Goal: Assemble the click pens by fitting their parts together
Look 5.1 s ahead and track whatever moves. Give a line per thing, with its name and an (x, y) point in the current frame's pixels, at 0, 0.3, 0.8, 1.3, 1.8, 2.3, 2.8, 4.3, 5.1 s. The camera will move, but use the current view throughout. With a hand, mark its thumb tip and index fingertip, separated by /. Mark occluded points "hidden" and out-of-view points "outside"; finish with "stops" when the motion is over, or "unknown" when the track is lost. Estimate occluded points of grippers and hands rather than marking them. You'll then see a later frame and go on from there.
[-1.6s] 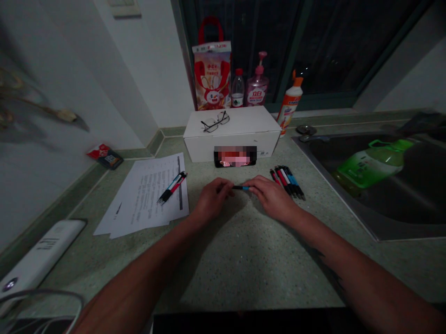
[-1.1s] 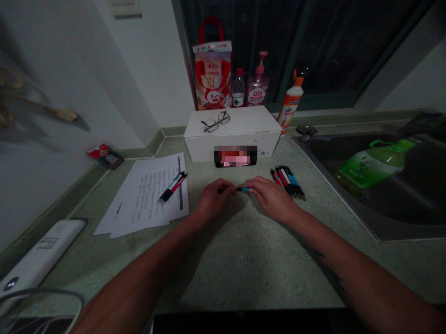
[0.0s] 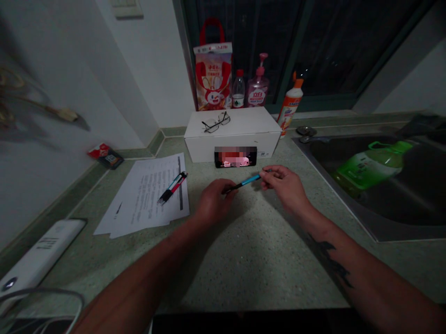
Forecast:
blue click pen: (246, 182) (249, 186) (249, 186) (249, 185) (292, 175) hidden hidden hidden hidden
white click pen: (174, 186) (174, 186) (174, 186) (174, 186) (174, 186) (174, 186) hidden (246, 185) (246, 185)
black pen grip section: (164, 197) (164, 197) (164, 197) (164, 197) (164, 197) (164, 197) hidden (235, 186) (232, 186)
left hand: (233, 191)/(235, 188) (240, 199)/(242, 193) (239, 199)/(241, 193) (239, 197)/(241, 191) (238, 195)/(240, 190) (234, 194)/(238, 188) (184, 176)/(181, 173) (228, 185)/(230, 195) (230, 185)/(229, 189)
right hand: (258, 172)/(260, 171) (257, 173)/(254, 166) (256, 174)/(252, 164) (252, 177)/(253, 160) (295, 172)/(295, 172) (272, 179)/(276, 170) (269, 181)/(268, 170) (251, 186)/(246, 185) (251, 185)/(247, 185)

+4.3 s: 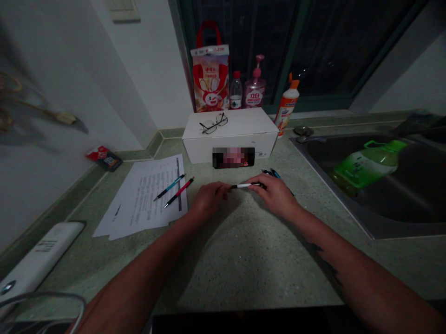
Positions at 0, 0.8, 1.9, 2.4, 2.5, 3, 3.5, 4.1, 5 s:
white click pen: (244, 186) (243, 185) (243, 186) (244, 193) (246, 193) (253, 193) (254, 186) (245, 189) (246, 187)
black pen grip section: (233, 186) (230, 186) (223, 189) (213, 186) (214, 186) (214, 186) (215, 186) (217, 188) (222, 191)
thin pen ink refill: hidden hidden hidden (225, 179) (226, 179) (226, 179) (227, 180) (233, 182) (254, 186)
left hand: (226, 185)/(229, 195) (228, 185)/(227, 190) (229, 190)/(232, 190) (217, 184)/(220, 184) (218, 184)/(220, 184) (218, 185)/(221, 185) (219, 185)/(221, 185) (224, 187)/(227, 187) (227, 193)/(229, 192)
right hand: (249, 186)/(243, 186) (249, 186)/(245, 185) (248, 186)/(244, 186) (249, 192)/(243, 192) (250, 191)/(244, 192) (261, 189)/(254, 192) (262, 184)/(255, 186) (247, 190)/(241, 183) (258, 187)/(254, 190)

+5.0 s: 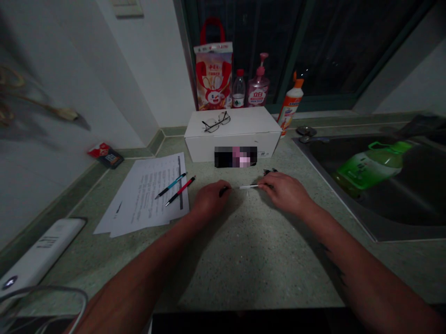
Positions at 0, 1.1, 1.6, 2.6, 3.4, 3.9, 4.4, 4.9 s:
black pen grip section: (224, 190) (240, 187) (241, 187) (244, 188) (241, 193) (241, 188) stops
thin pen ink refill: (256, 186) (248, 206) stops
right hand: (260, 187)/(256, 189) (248, 188)/(248, 192) (246, 189)/(245, 192) (246, 190)/(246, 189) (244, 198)/(241, 196) (248, 189)/(244, 189) stops

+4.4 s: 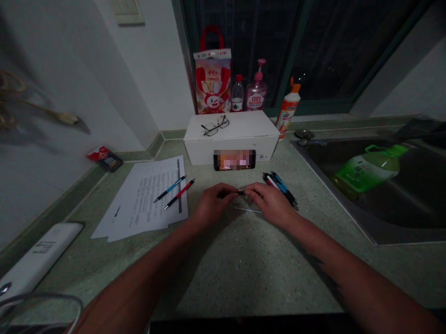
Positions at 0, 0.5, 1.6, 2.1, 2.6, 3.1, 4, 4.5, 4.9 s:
black pen grip section: (240, 192) (241, 192) (253, 215) stops
left hand: (235, 195)/(235, 194) (234, 194)/(235, 193) (242, 211)/(245, 211) (231, 203)/(233, 204) (234, 204)/(235, 207) (240, 207)/(246, 203) (232, 198)/(235, 198) (230, 196)/(235, 195) (232, 194)/(234, 192)
right hand: (245, 194)/(243, 193) (245, 195)/(243, 192) (249, 197)/(248, 200) (257, 205)/(255, 209) (251, 206)/(250, 209) (252, 194)/(244, 190) (249, 197)/(247, 198) (247, 199)/(244, 198) (246, 199)/(241, 196)

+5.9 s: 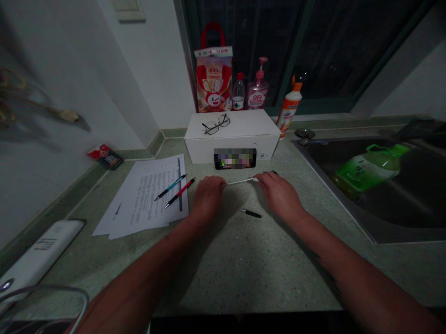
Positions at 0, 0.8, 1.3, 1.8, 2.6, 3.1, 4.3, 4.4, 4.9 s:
white click pen: (256, 179) (252, 178) (250, 177) (250, 182) (245, 190) stops
black pen grip section: (252, 213) (253, 213) (229, 178) (231, 182) (235, 189) stops
left hand: (220, 185)/(224, 189) (247, 215)/(249, 209) (222, 183)/(224, 181) (223, 185)/(228, 183) (232, 192)/(232, 188) (231, 190)/(233, 190) stops
right hand: (260, 183)/(253, 181) (258, 186)/(245, 175) (262, 185)/(247, 179) (261, 187)/(246, 183) (254, 194)/(236, 188) (250, 192)/(236, 190) stops

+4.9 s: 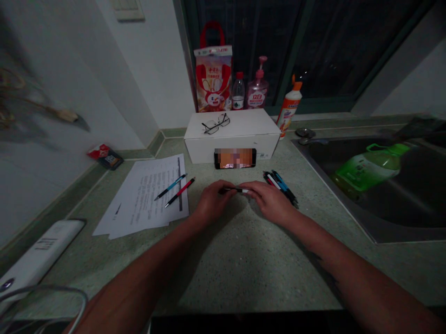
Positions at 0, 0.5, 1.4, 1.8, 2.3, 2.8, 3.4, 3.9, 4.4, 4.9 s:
white click pen: (245, 191) (246, 185) (248, 186) (259, 181) (289, 185) hidden hidden (291, 186) stops
red click pen: (180, 191) (180, 191) (180, 191) (180, 191) (180, 191) (192, 180) (215, 181) (242, 190) (241, 186) (243, 191)
black pen grip section: (236, 189) (233, 186) (237, 195) (250, 193) hidden hidden hidden (300, 197) stops
left hand: (233, 192)/(235, 190) (230, 190)/(232, 188) (237, 200)/(237, 197) (239, 199)/(238, 196) (227, 189)/(229, 186) (189, 180)/(188, 181) (211, 184)/(215, 183) (235, 196)/(238, 193) (227, 184)/(230, 194) (233, 188)/(230, 195)
right hand: (247, 193)/(237, 189) (251, 184)/(252, 178) (254, 181)/(252, 164) (261, 175)/(261, 159) (286, 179)/(283, 175) (278, 177)/(283, 173) (274, 179)/(277, 177) (248, 192)/(243, 193) (252, 187)/(246, 185) (245, 193)/(242, 195)

